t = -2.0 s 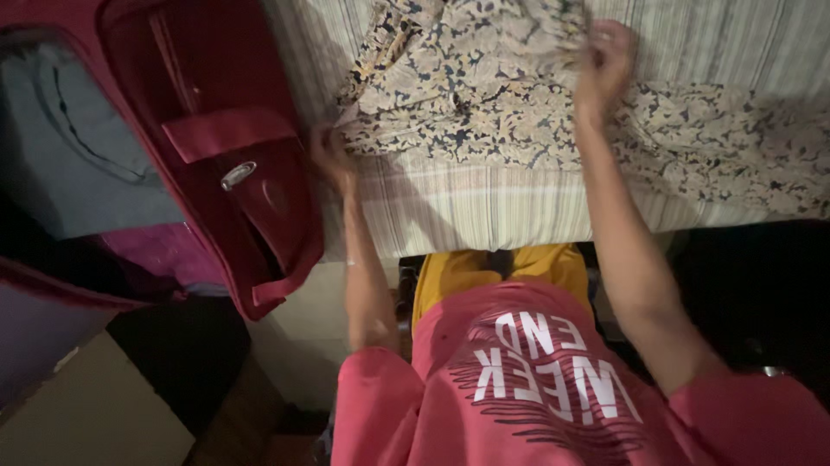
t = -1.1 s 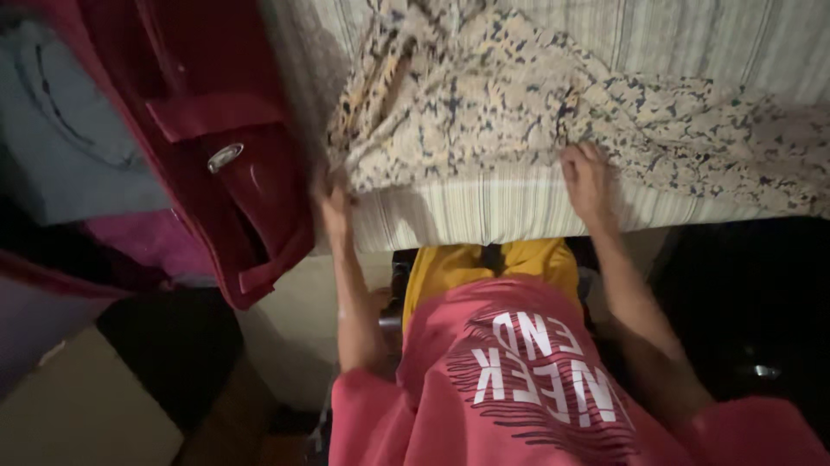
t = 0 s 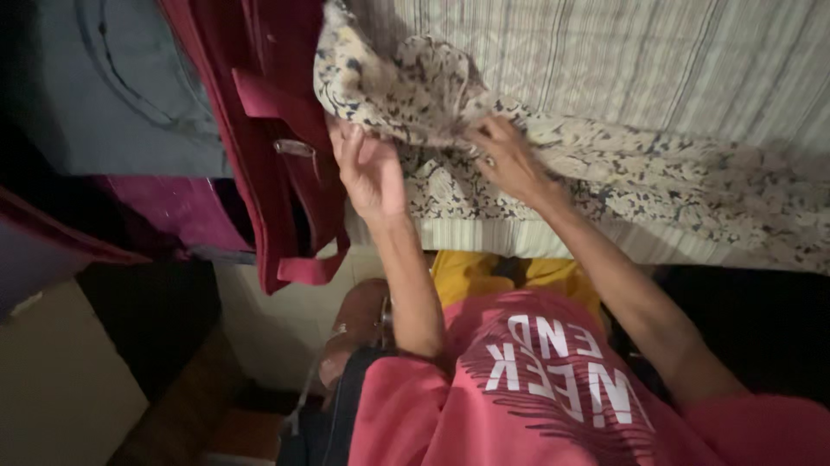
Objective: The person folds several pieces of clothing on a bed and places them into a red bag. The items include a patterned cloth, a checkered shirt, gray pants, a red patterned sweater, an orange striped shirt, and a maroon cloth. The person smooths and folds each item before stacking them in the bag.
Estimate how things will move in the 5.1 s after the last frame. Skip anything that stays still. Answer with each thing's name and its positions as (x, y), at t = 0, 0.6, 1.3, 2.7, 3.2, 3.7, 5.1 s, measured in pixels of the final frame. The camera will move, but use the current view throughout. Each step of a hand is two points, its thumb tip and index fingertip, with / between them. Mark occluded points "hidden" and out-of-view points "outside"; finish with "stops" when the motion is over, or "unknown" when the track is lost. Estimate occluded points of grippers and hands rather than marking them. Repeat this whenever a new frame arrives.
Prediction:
cream and navy patterned garment: (571, 162) (584, 153) (593, 156) (606, 161) (621, 158) (612, 175) (625, 220)
left hand: (357, 132)/(330, 90) (539, 210)/(559, 197) (419, 41)/outside (471, 185)/(475, 171) (488, 120)/(530, 87) (421, 76)/(426, 63) (599, 242)/(617, 227)
right hand: (478, 159)/(463, 130) (661, 170)/(623, 140) (686, 180)/(653, 156) (652, 182)/(657, 169) (590, 192)/(595, 173) (607, 232)/(603, 220) (779, 285)/(778, 278)

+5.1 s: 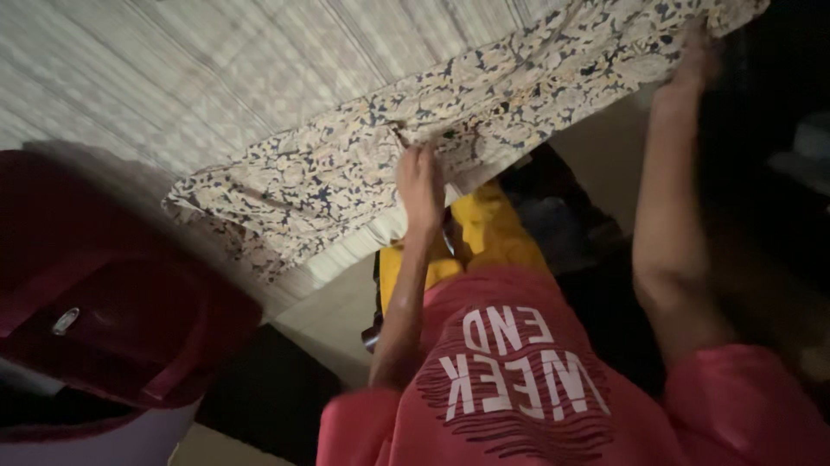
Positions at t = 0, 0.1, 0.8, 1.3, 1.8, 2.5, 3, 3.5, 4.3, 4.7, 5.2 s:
cream and navy patterned garment: (454, 119) (469, 109) (505, 64) (487, 58) (469, 77) (335, 163) (196, 249) (208, 254) outside (215, 93) (235, 90)
left hand: (429, 169)/(422, 145) (438, 96)/(438, 68) (441, 39)/(438, 24) (486, 143)/(505, 108) (496, 131)/(508, 108) (463, 161)/(428, 107) (169, 282)/(125, 254) (301, 241)/(291, 238) outside (302, 138)/(305, 128) (299, 122)/(283, 103)
right hand: (707, 19)/(715, 6) (731, 27)/(742, 14) unknown

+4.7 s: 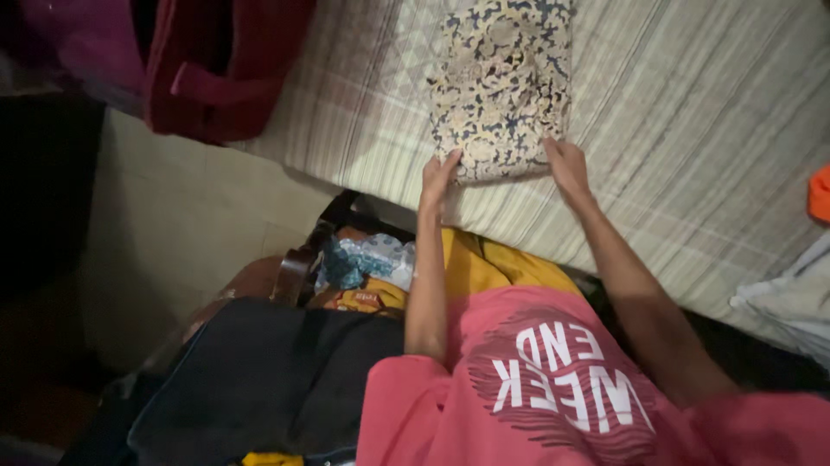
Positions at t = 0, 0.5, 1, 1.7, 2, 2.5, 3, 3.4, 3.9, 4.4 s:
cream and navy patterned garment: (501, 88) (522, 109) (523, 96) (485, 148) (277, 164) (73, 53) (31, 22) (69, 39) (100, 64) outside
left hand: (460, 149)/(460, 144) (485, 146)/(479, 122) (492, 154)/(471, 130) (451, 140)/(481, 103) (164, 159)/(197, 106) outside outside (56, 72)/outside (103, 94)/(42, 35) outside
right hand: (544, 136)/(549, 151) (574, 141)/(563, 134) (558, 135)/(559, 158) (541, 172)/(565, 78) (348, 164)/(322, 120) (74, 26)/(78, 8) (33, 38)/outside (71, 82)/outside (100, 111)/(64, 34) (420, 141)/(432, 113)

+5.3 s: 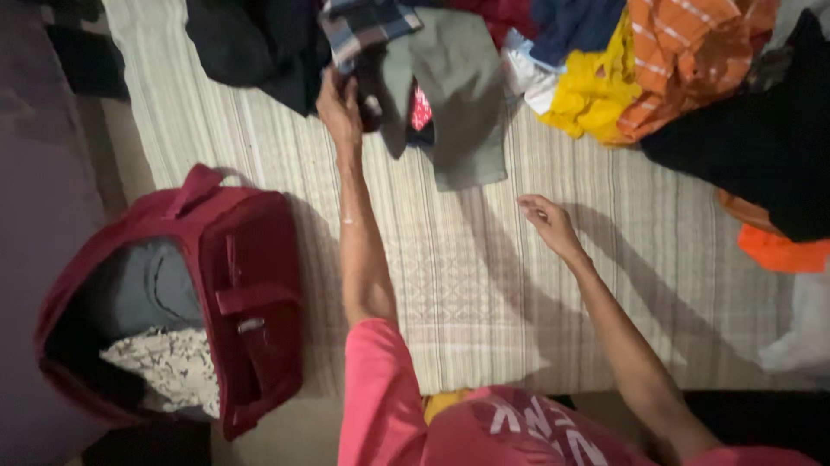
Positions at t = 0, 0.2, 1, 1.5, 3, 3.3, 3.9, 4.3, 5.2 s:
blue checkered pants: (367, 26) (375, 119) (645, 243) (601, 250) (529, 296) (535, 311) (546, 305) (544, 306) (520, 302)
left hand: (355, 82)/(344, 70) (415, 212)/(423, 198) (438, 264)/(455, 254) (417, 276)/(414, 244) (387, 250)/(388, 220) (350, 250)/(349, 241) (444, 381)/(439, 349) (411, 375)/(426, 349) (389, 286)/(383, 268)
right hand: (526, 211)/(519, 201) (528, 187)/(502, 185) unknown

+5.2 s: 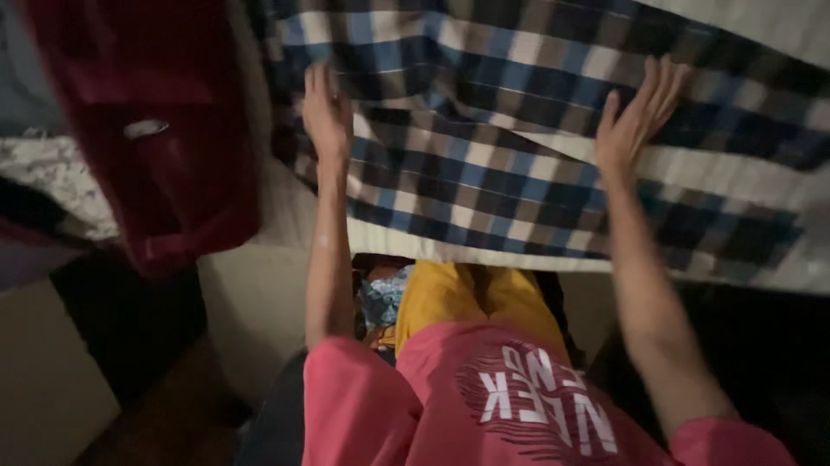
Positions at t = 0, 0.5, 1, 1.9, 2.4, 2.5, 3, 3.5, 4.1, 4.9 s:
blue checkered pants: (506, 129) (434, 120) (454, 185) (554, 199) (556, 204) (563, 207) (450, 182) (392, 189) (396, 182) (352, 160)
left hand: (336, 91)/(326, 60) (260, 44)/(264, 25) (292, 204)/(287, 177) (480, 257)/(491, 239) (513, 247)/(515, 229) (545, 243)/(538, 225) (522, 199)/(517, 180) (530, 235)/(501, 190) (482, 223)/(447, 180) (330, 150)/(322, 131)
right hand: (615, 94)/(651, 64) (635, 88)/(633, 73) (575, 261)/(571, 240) (752, 249)/(747, 257) (755, 258)/(793, 253) (725, 267)/(769, 260) (597, 221)/(661, 210) (494, 254)/(509, 218) (502, 215)/(519, 184) (434, 203)/(442, 166)

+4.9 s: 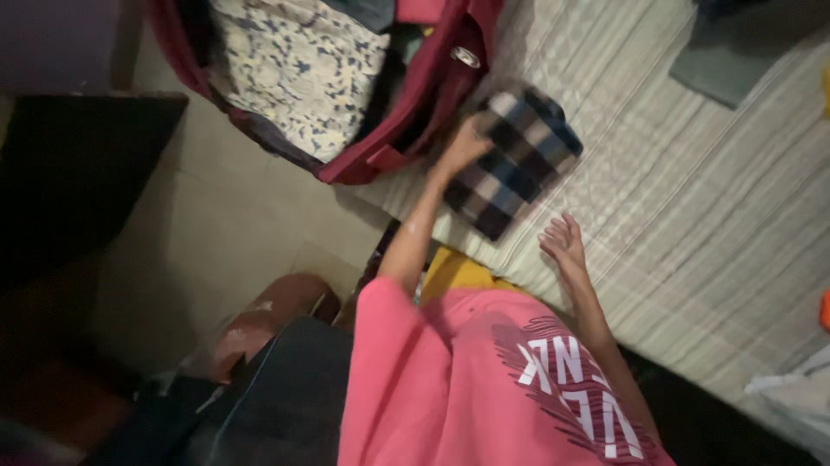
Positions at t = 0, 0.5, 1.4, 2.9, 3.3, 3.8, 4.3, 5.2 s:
blue checkered pants: (512, 162) (438, 138) outside outside stops
gray pants: (739, 52) (739, 52) (739, 52) (739, 52) outside (617, 7) (747, 165) (543, 255)
left hand: (489, 139)/(486, 118) (346, 147)/(343, 89) outside (528, 99)/(549, 64) (520, 117)/(529, 79) outside outside (497, 188)/(525, 170)
right hand: (545, 239)/(564, 212) (512, 171)/(503, 163) outside (695, 18)/outside outside (590, 147)/(596, 122) (757, 341)/(760, 317) (579, 311)/(607, 282)

